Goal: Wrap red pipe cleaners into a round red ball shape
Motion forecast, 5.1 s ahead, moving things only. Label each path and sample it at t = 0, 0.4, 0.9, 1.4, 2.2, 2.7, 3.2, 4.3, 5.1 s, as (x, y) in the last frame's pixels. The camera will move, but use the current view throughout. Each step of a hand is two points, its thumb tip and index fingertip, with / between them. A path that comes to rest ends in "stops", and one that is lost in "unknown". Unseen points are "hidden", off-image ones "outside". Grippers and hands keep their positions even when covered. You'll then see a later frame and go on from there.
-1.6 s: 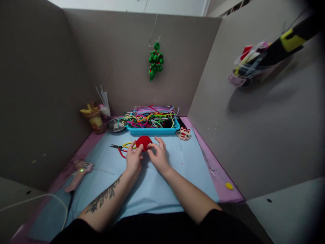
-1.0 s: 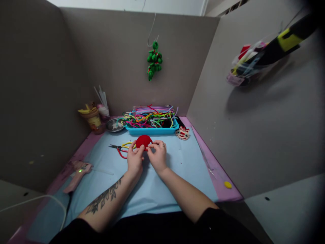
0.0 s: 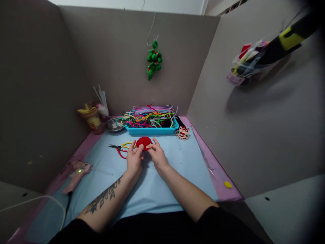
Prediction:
red woven pipe cleaner dome: (144, 143) (143, 142) (144, 143) (145, 143) (148, 142) (147, 143) (151, 141) (143, 143) (142, 143)
right hand: (147, 148)/(147, 149) (147, 148)/(146, 149) (150, 146)/(150, 147) (152, 144)/(152, 143) (154, 141)/(152, 144) (153, 142)/(152, 146) (156, 141)/(156, 144) (148, 149)/(147, 145) (149, 147)/(148, 149)

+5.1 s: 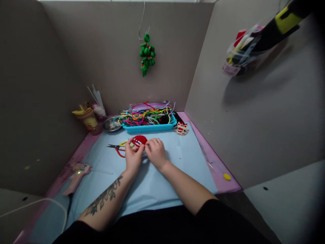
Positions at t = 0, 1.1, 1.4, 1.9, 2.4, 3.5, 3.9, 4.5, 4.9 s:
red woven pipe cleaner dome: (139, 142) (140, 139) (139, 139) (141, 139) (141, 139) (142, 140) (144, 140) (144, 143) (144, 150)
left hand: (144, 145)/(134, 138) (140, 144)/(132, 136) (138, 142)/(132, 137) (140, 143)/(133, 137) (141, 143)/(135, 137) (140, 142)/(134, 140) (141, 144)/(135, 140) (142, 147)/(136, 137) (149, 162)/(149, 142)
right hand: (147, 145)/(146, 147) (148, 143)/(151, 136) (146, 145)/(149, 143) (148, 144)/(147, 145) (150, 141)/(149, 142) (146, 146)/(147, 145) (148, 143)/(148, 146) (150, 144)/(150, 147) (147, 148)/(148, 151)

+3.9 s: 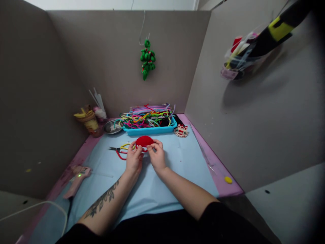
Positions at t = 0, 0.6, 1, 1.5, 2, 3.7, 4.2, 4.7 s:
red woven pipe cleaner dome: (145, 142) (145, 146) (145, 153) (141, 146) (142, 147) (147, 143) stops
left hand: (141, 146)/(136, 142) (143, 150)/(136, 139) (150, 165)/(149, 144) (146, 151)/(140, 138) (146, 152)/(142, 139) (145, 152)/(135, 136) (146, 147)/(139, 141) (143, 147)/(136, 143)
right hand: (149, 145)/(149, 148) (150, 146)/(151, 149) (148, 151)/(149, 153) (147, 148)/(146, 148) (146, 149)/(145, 149) (155, 140)/(153, 143) unknown

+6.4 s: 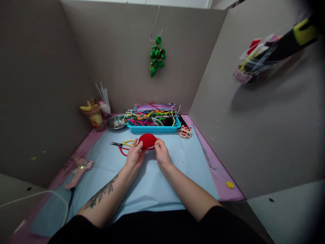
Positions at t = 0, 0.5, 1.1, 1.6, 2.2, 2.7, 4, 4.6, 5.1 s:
red woven pipe cleaner dome: (147, 141) (149, 141) (159, 137) (144, 146) (143, 142) stops
left hand: (143, 142)/(138, 137) (147, 143)/(143, 138) (148, 144)/(145, 137) (133, 136)/(144, 136) (136, 141)/(138, 132) (146, 150)/(139, 132) (139, 148)/(144, 135) (141, 143)/(144, 136) (144, 147)/(144, 138)
right hand: (156, 142)/(153, 144) (157, 142)/(154, 144) (161, 142)/(162, 141) (150, 148)/(150, 151) (158, 146)/(156, 143) (144, 156)/(146, 142) (156, 145)/(154, 140) (155, 146)/(153, 141) (156, 143)/(154, 141)

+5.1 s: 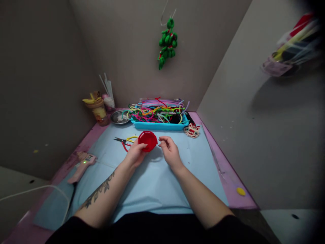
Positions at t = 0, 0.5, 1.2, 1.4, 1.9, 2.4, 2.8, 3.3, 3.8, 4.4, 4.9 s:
red woven pipe cleaner dome: (147, 141) (150, 142) (153, 137) (151, 136) (147, 134) (143, 138) (145, 138) (147, 138) stops
kinked red pipe cleaner: (158, 102) (158, 102) (158, 102) (158, 102) (158, 102) (158, 102) (156, 100) (176, 87) (192, 75) (166, 104) (166, 104)
left hand: (148, 145)/(148, 135) (149, 148)/(149, 136) (151, 143)/(147, 134) (150, 142)/(146, 135) (138, 138)/(144, 134) (136, 137)/(140, 134) (139, 136)/(143, 136) (143, 136)/(146, 136) stops
right hand: (162, 141)/(160, 139) (158, 142)/(159, 139) (159, 144)/(160, 136) (158, 146)/(158, 138) (168, 137)/(167, 135) (157, 100)/(158, 100) (157, 98)/(159, 99) (176, 77)/(174, 85) (197, 62)/(192, 69) (182, 95)/(180, 95) (171, 105)/(171, 102)

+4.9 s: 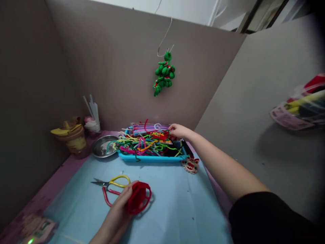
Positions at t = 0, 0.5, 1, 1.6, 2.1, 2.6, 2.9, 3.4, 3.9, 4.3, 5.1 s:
red woven pipe cleaner dome: (139, 197) (139, 199) (138, 200) (137, 198) (150, 209) (147, 218) stops
long red pipe cleaner: hidden hidden (165, 130) (180, 106) (177, 173) (174, 183) (173, 185) (176, 195) (167, 189) (163, 194) (168, 177)
left hand: (132, 189)/(136, 182) (134, 188)/(137, 183) (134, 190)/(137, 185) (129, 187)/(137, 184) (144, 198)/(139, 183) (154, 210)/(151, 216) (155, 215)/(155, 207) (157, 217)/(155, 211) (140, 203)/(135, 194) (131, 202)/(128, 189) (152, 212)/(149, 208)
right hand: (168, 135)/(168, 131) (168, 118)/(170, 118) (165, 135)/(166, 131) (192, 110)/(185, 109) (187, 178)/(183, 173) (183, 189)/(178, 182) (182, 187)/(176, 181) (181, 191)/(173, 185) (177, 188)/(173, 186) (188, 191)/(187, 192) (190, 195)/(194, 181)

